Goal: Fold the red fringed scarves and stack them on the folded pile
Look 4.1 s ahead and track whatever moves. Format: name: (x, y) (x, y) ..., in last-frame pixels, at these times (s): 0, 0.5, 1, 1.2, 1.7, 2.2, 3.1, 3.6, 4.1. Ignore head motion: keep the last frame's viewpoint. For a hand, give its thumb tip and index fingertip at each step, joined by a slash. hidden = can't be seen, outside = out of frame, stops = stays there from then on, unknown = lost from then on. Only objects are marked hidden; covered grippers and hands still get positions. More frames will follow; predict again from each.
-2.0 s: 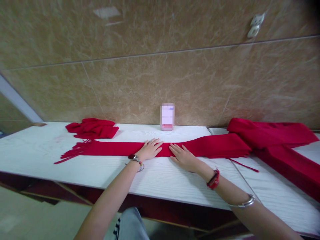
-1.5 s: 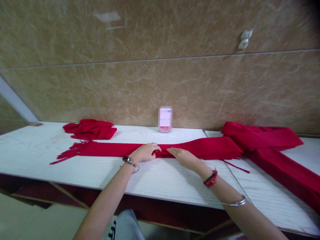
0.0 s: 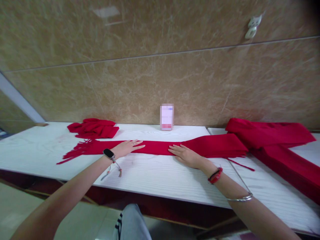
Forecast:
left hand: (131, 147)/(145, 146) (110, 151)/(128, 146) (97, 150)/(113, 146) (90, 147)/(104, 143) (85, 151)/(102, 144) (124, 153)/(129, 147) (152, 149)/(157, 144) stops
right hand: (175, 157)/(168, 151) (165, 160)/(157, 152) (142, 160)/(136, 153) (141, 161)/(136, 154) (141, 161)/(136, 154) (142, 159)/(139, 152) (174, 155)/(176, 145) (188, 153)/(189, 143) unknown

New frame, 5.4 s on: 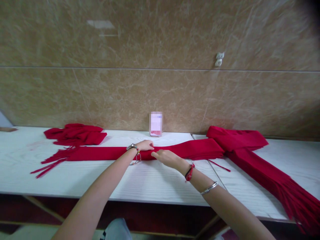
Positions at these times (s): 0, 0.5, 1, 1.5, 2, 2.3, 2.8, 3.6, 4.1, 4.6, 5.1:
red fringed scarf: (150, 153) (150, 153) (153, 143) (184, 137) (183, 148) (184, 149) (186, 146) (187, 149) (181, 150) (158, 150) (155, 151)
left hand: (153, 149)/(153, 149) (153, 148)/(153, 149) (158, 135)/(157, 137) (198, 114)/(198, 115) (201, 150)/(197, 137) (182, 151)/(190, 138) (180, 145)/(194, 138) (201, 145)/(201, 141) (203, 158)/(200, 142) (178, 159)/(179, 143) (178, 159)/(178, 142)
right hand: (158, 157)/(154, 157) (156, 156)/(155, 157) (162, 146)/(158, 142) (211, 127)/(198, 121) (219, 146)/(209, 141) (218, 143)/(208, 139) (220, 142)/(210, 137) (214, 145)/(208, 142) (205, 147)/(201, 145) (182, 149)/(180, 147) (180, 148)/(177, 142)

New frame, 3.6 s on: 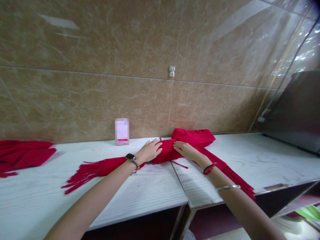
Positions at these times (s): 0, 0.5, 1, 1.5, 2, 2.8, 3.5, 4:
red fringed scarf: (153, 155) (149, 156) (124, 161) (119, 163) stops
left hand: (162, 149)/(163, 145) (167, 161)/(165, 147) (143, 167)/(145, 150) (142, 167)/(144, 150) (141, 166)/(141, 150) (137, 162)/(138, 147) (136, 158)/(137, 148) (134, 157)/(136, 147)
right hand: (174, 147)/(170, 146) (170, 150)/(167, 149) (148, 156)/(147, 154) (145, 155)/(143, 149) (147, 154)/(145, 146) (147, 155)/(143, 147) (151, 150)/(147, 143) (159, 145)/(154, 141)

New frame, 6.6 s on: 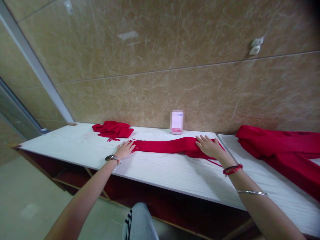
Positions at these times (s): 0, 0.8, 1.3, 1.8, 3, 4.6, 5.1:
left hand: (135, 146)/(134, 142) (121, 145)/(125, 145) (132, 146)/(133, 144) (143, 143)/(143, 142) (150, 142)/(152, 141) (165, 141)/(165, 140) (163, 142)/(164, 142)

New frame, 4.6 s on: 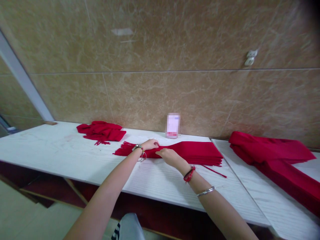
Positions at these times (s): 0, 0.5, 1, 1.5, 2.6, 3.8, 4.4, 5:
red fringed scarf: (173, 151) (173, 150) (173, 150) (173, 151) (194, 145) (203, 149) stops
left hand: (160, 146)/(161, 144) (158, 147)/(159, 147) (156, 158)/(157, 154) (154, 149)/(155, 152) (201, 122)/(201, 121) (194, 142)/(201, 140) (198, 142)/(198, 141) (197, 147)/(199, 143)
right hand: (162, 155)/(157, 155) (160, 154)/(159, 154) (167, 152)/(162, 150) (161, 152)/(160, 153) (212, 138)/(201, 130) (219, 148)/(208, 136) (210, 152)/(201, 143) (209, 142)/(203, 135)

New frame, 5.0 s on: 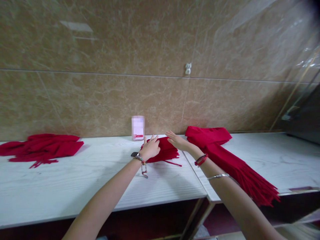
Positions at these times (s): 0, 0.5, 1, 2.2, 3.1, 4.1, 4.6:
red fringed scarf: (162, 149) (160, 150) (155, 150) (158, 150) (149, 146) (146, 145) (135, 147)
left hand: (158, 146)/(161, 143) (158, 150)/(159, 143) (142, 142)/(143, 139) (158, 160)/(161, 144) (145, 154)/(151, 140) (138, 151)/(147, 138) (117, 153)/(126, 140)
right hand: (167, 140)/(164, 135) (164, 148)/(162, 143) (165, 145)/(162, 139) (168, 143)/(162, 140) (164, 153)/(160, 149) stops

